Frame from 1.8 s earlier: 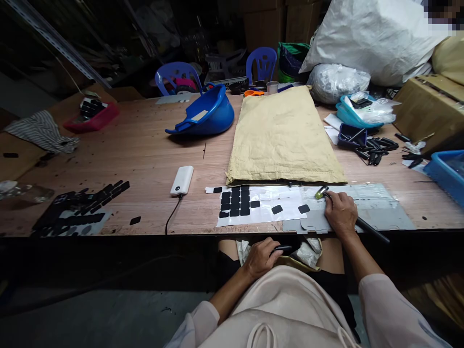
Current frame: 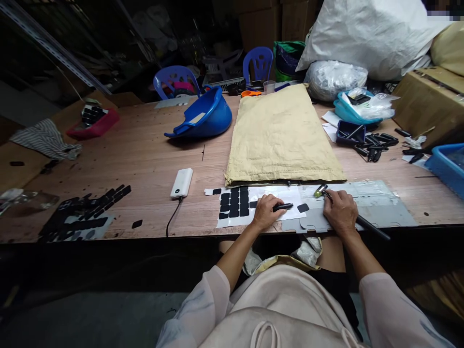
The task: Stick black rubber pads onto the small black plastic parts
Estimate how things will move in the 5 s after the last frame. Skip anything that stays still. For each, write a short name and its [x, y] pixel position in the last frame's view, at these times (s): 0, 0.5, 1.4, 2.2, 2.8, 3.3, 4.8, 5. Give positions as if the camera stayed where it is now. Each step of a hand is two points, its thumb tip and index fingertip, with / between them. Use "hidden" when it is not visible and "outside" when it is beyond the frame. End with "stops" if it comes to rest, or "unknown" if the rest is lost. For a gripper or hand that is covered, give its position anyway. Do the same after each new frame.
small hammer with yellow-green head: [321, 191] [299, 198] [296, 202] [315, 191] stops
black plastic part: hidden hidden hidden hidden hidden hidden [275, 202] [285, 205]
left hand: [284, 209]/[284, 204] [285, 211]/[285, 206] [286, 212]/[285, 207] [283, 204]/[284, 208] [273, 249]/[271, 252] [260, 196]/[263, 195] [279, 204]/[278, 200] [289, 209]/[287, 203]
right hand: [327, 196]/[326, 191] [304, 204]/[299, 198] [302, 207]/[297, 201] [321, 195]/[319, 191] stops

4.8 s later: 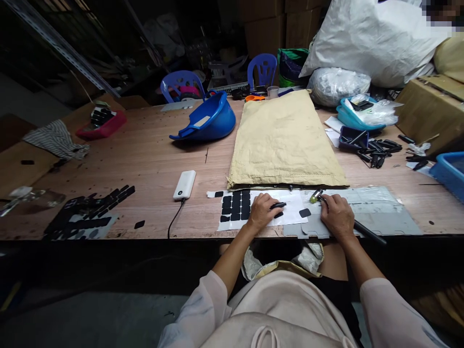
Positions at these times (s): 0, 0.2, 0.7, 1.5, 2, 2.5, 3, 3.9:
small hammer with yellow-green head: [317, 196] [316, 197] [301, 204] [298, 210] [320, 197] stops
black plastic part: [276, 206] [287, 210] [286, 211] [285, 210] [288, 210] [290, 217] hidden hidden
left hand: [280, 208]/[279, 204] [290, 213]/[289, 208] [288, 213]/[288, 210] [288, 212]/[290, 209] [287, 213]/[288, 209] [290, 221]/[291, 220] [280, 256]/[282, 257] [254, 196]/[254, 195]
right hand: [323, 202]/[321, 197] [323, 201]/[321, 197] [307, 210]/[301, 204] [303, 215]/[297, 207] [327, 201]/[323, 196] stops

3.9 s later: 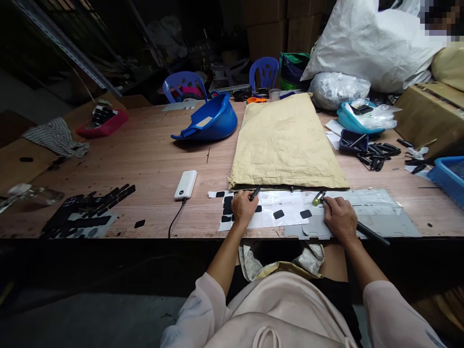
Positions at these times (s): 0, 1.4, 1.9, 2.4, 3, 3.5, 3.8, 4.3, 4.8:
small hammer with yellow-green head: [319, 198] [322, 196] [299, 202] [292, 208] [303, 206] [324, 197] stops
black plastic part: [254, 194] [290, 210] [290, 209] [286, 209] [290, 210] [291, 208] [290, 208] hidden hidden
left hand: [255, 196]/[255, 195] [289, 214]/[289, 208] [291, 213]/[290, 208] [290, 213]/[290, 209] [290, 214]/[290, 208] [289, 211]/[290, 209] [289, 211]/[289, 210] [279, 258]/[282, 254] [262, 192]/[265, 187]
right hand: [325, 203]/[324, 198] [323, 204]/[318, 196] [304, 210]/[299, 203] [299, 216]/[292, 206] [309, 214]/[303, 204] [332, 203]/[328, 197] stops

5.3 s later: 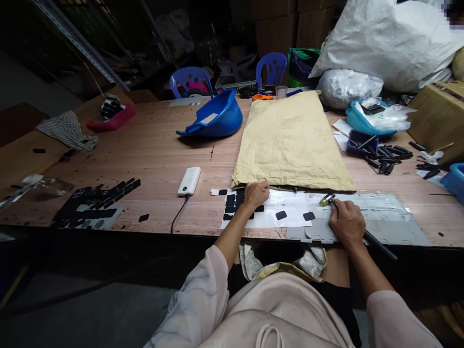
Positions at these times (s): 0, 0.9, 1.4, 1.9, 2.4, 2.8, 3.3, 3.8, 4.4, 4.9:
small hammer with yellow-green head: [328, 200] [327, 199] [327, 199] [332, 195] [295, 206] [297, 207] [327, 198] stops
black plastic part: hidden hidden [280, 198] [290, 211] [287, 210] [289, 211] [290, 209] [291, 209] hidden hidden
left hand: [266, 190]/[270, 190] [270, 178]/[267, 177] [277, 202]/[277, 199] [288, 215]/[288, 209] [290, 215]/[289, 211] [290, 214]/[289, 211] [289, 213]/[289, 210] [289, 212]/[289, 213] [269, 253]/[272, 248] [296, 197]/[293, 197]
right hand: [334, 206]/[333, 200] [334, 206]/[332, 200] [333, 207]/[332, 200] [335, 203]/[331, 196] [299, 216]/[292, 206] [303, 217]/[297, 207] [334, 204]/[330, 198] [336, 204]/[335, 198] stops

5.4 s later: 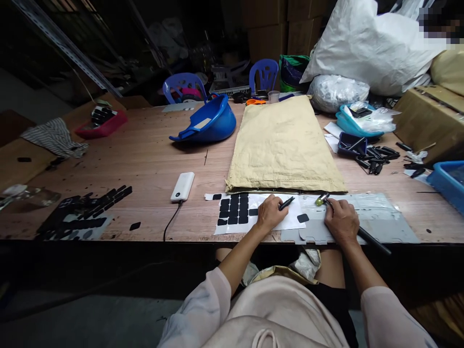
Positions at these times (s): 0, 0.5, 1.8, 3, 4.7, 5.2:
small hammer with yellow-green head: [323, 200] [323, 199] [307, 203] [319, 200] stops
black plastic part: [286, 203] [286, 213] [287, 213] [286, 259] hidden hidden
left hand: [284, 207]/[283, 206] [284, 217]/[284, 213] [285, 216]/[285, 212] [281, 259]/[281, 257] unknown
right hand: [328, 206]/[327, 200] [330, 205]/[331, 202] [311, 212]/[307, 205] [326, 204]/[325, 199] stops

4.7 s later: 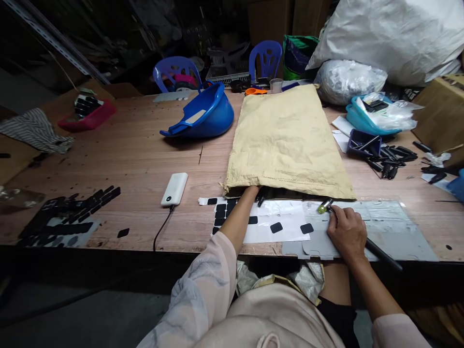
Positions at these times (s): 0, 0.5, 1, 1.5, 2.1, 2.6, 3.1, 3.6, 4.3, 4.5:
small hammer with yellow-green head: [326, 206] [323, 205] [325, 205] [329, 209] [290, 228] [302, 224] [328, 209] stops
black plastic part: hidden [275, 206] [276, 205] [286, 223] [282, 223] [286, 224] [286, 224] [280, 269] hidden hidden
right hand: [333, 214]/[332, 207] [331, 213]/[331, 206] [331, 212]/[331, 206] [333, 218]/[329, 208] [299, 236]/[291, 226] [309, 232]/[302, 222] [337, 216]/[334, 209] stops

